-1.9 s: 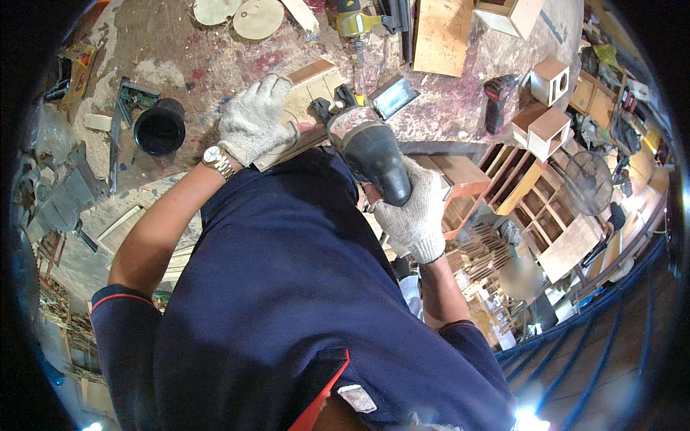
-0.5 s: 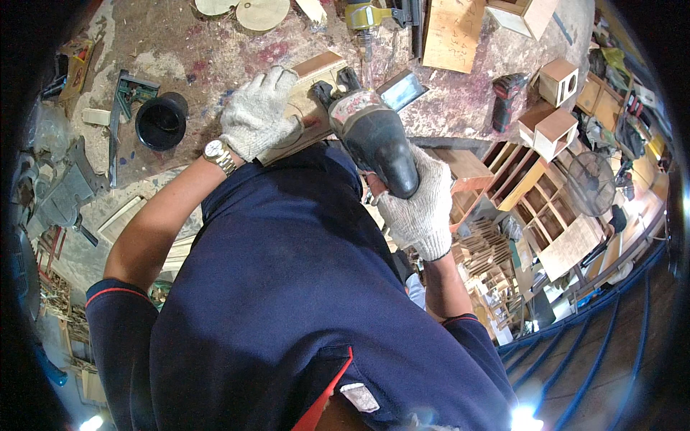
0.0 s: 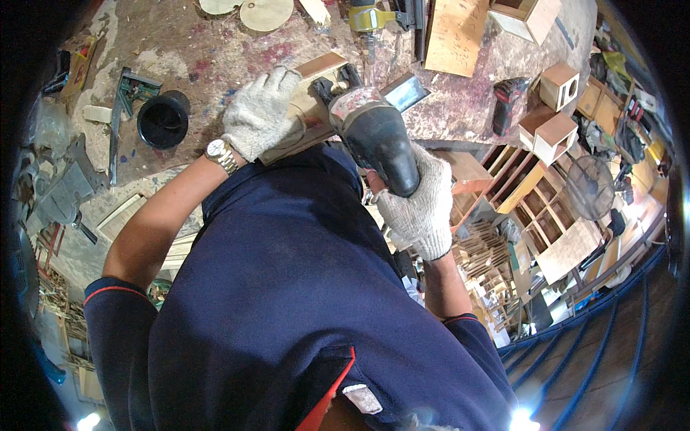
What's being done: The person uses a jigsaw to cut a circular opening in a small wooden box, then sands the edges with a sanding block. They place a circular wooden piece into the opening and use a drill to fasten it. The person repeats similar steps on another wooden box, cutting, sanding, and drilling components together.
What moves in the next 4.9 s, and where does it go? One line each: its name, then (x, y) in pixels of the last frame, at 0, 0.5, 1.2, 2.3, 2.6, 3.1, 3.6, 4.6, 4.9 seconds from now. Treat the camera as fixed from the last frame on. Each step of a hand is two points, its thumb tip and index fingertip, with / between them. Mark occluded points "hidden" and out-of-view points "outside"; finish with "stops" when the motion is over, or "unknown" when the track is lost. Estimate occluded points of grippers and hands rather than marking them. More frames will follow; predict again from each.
black cordless jigsaw: (371, 129) (370, 126) (367, 123) (378, 160) (381, 160) (382, 162) (391, 149) (398, 136) (402, 143)
wooden box with circle-marked face: (307, 105) (304, 105) (301, 106) (307, 107) (308, 103) (307, 97) (308, 98) (309, 93) (311, 90)
left hand: (291, 111)/(293, 76) (284, 105)/(292, 79) (283, 98)/(291, 79) (320, 122)/(292, 77) (305, 86)/(287, 61) (298, 78)/(289, 66) (304, 74)/(290, 65) (311, 71)/(289, 55) (312, 69)/(290, 54)
right hand: (371, 180)/(384, 156) (371, 176)/(388, 150) (367, 170)/(384, 143) (379, 199)/(391, 179) (381, 198)/(391, 178) (385, 198)/(396, 177) (412, 194)/(417, 162) (432, 177)/(429, 146) (425, 179)/(427, 155)

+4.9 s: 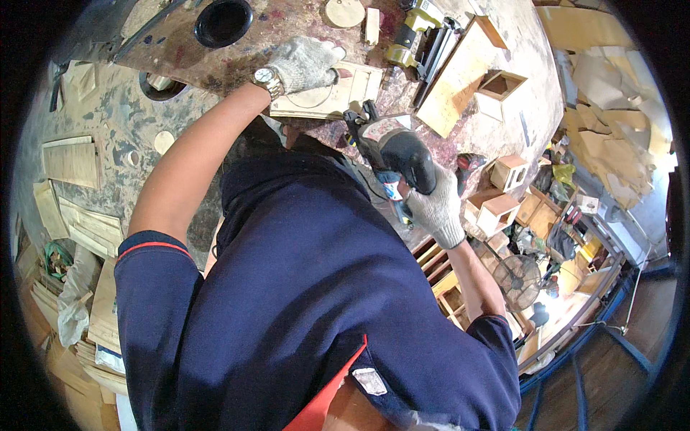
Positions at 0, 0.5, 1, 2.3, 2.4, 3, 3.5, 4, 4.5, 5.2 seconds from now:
black cordless jigsaw: (392, 151) (393, 169) (383, 167) (369, 151) (369, 150) (364, 145) (363, 144) (366, 138) (364, 136) (363, 127)
left hand: (342, 73)/(330, 56) (338, 77)/(325, 61) (337, 78)/(321, 64) (333, 81)/(319, 71) (334, 79)/(319, 71) (327, 77)/(316, 73) (322, 84)/(316, 73) (326, 80)/(319, 72) (326, 79)/(318, 73) (317, 86)/(315, 73)
right hand: (404, 186)/(409, 170) (399, 216)/(407, 194) (387, 212)/(399, 187) (369, 192)/(375, 179) (367, 191)/(374, 178) (360, 186)/(368, 177) (358, 183)/(368, 170) (362, 179)/(372, 167) (359, 176)/(368, 161) (359, 169)/(367, 153)

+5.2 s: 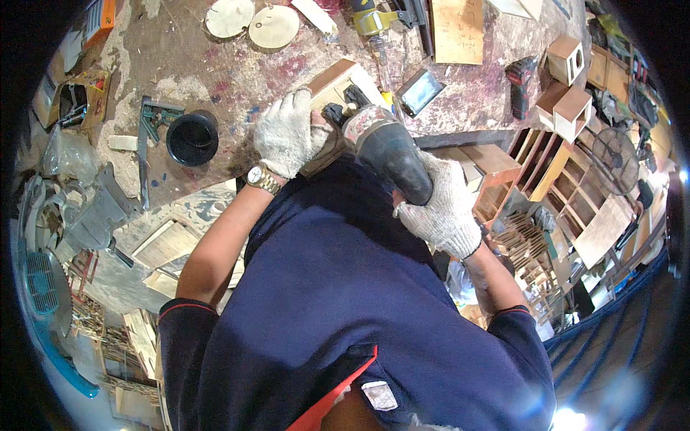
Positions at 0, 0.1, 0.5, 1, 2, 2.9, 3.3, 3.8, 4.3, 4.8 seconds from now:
black cordless jigsaw: (382, 143) (381, 142) (380, 142) (381, 141) (377, 131) (372, 125) (379, 132) (422, 176) (444, 170) (456, 175)
left hand: (316, 111)/(305, 99) (315, 112)/(304, 99) (317, 110)/(305, 98) (319, 112)/(308, 98) (321, 111)/(308, 97) (319, 109)/(309, 99) (315, 110)/(306, 92) (298, 96)/(293, 73) (333, 116)/(311, 90) (343, 85)/(346, 78)
right hand: (399, 193)/(400, 167) (399, 193)/(401, 170) (395, 195)/(402, 167) (397, 195)/(400, 162) (396, 185)/(397, 154) (388, 180)/(392, 151) (392, 184)/(402, 158) (431, 214)/(437, 189) (454, 201)/(457, 184) (463, 199)/(465, 189)

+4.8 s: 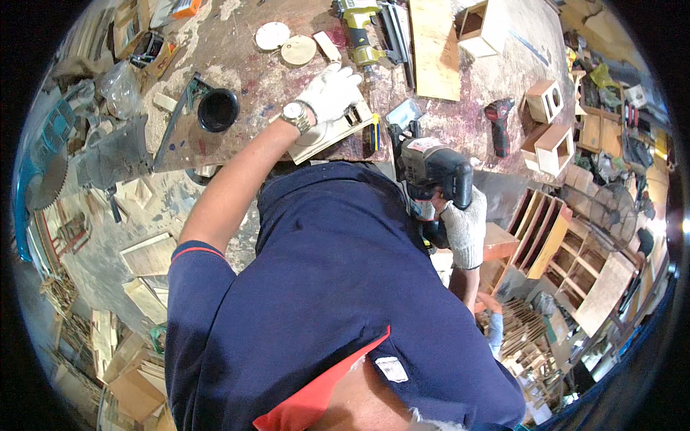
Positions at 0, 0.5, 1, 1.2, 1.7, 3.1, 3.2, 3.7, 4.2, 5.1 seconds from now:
black cordless jigsaw: (428, 172) (433, 179) (436, 178) (435, 172) (421, 152) (308, 116) (308, 116) (306, 113) (305, 125) (293, 123)
wooden box with circle-marked face: (329, 123) (319, 121) (299, 85) (305, 86) (304, 88) (311, 98) (311, 98) (314, 97) stops
left hand: (341, 106)/(344, 101) (332, 100)/(340, 98) (273, 95)/(261, 101) (268, 95)/(261, 104) (295, 144)/(247, 89) (321, 147)/(272, 113) (321, 149)/(272, 114) (319, 145)/(277, 113) (314, 144)/(278, 114) (309, 139)/(281, 118)
right hand: (436, 195)/(439, 189) (436, 203)/(437, 198) (437, 198)/(437, 195) (438, 190)/(439, 188) (431, 180)/(434, 172) (322, 138)/(330, 121) (322, 137)/(330, 120) (317, 134)/(326, 117) (319, 153)/(328, 133) (309, 155)/(317, 137)

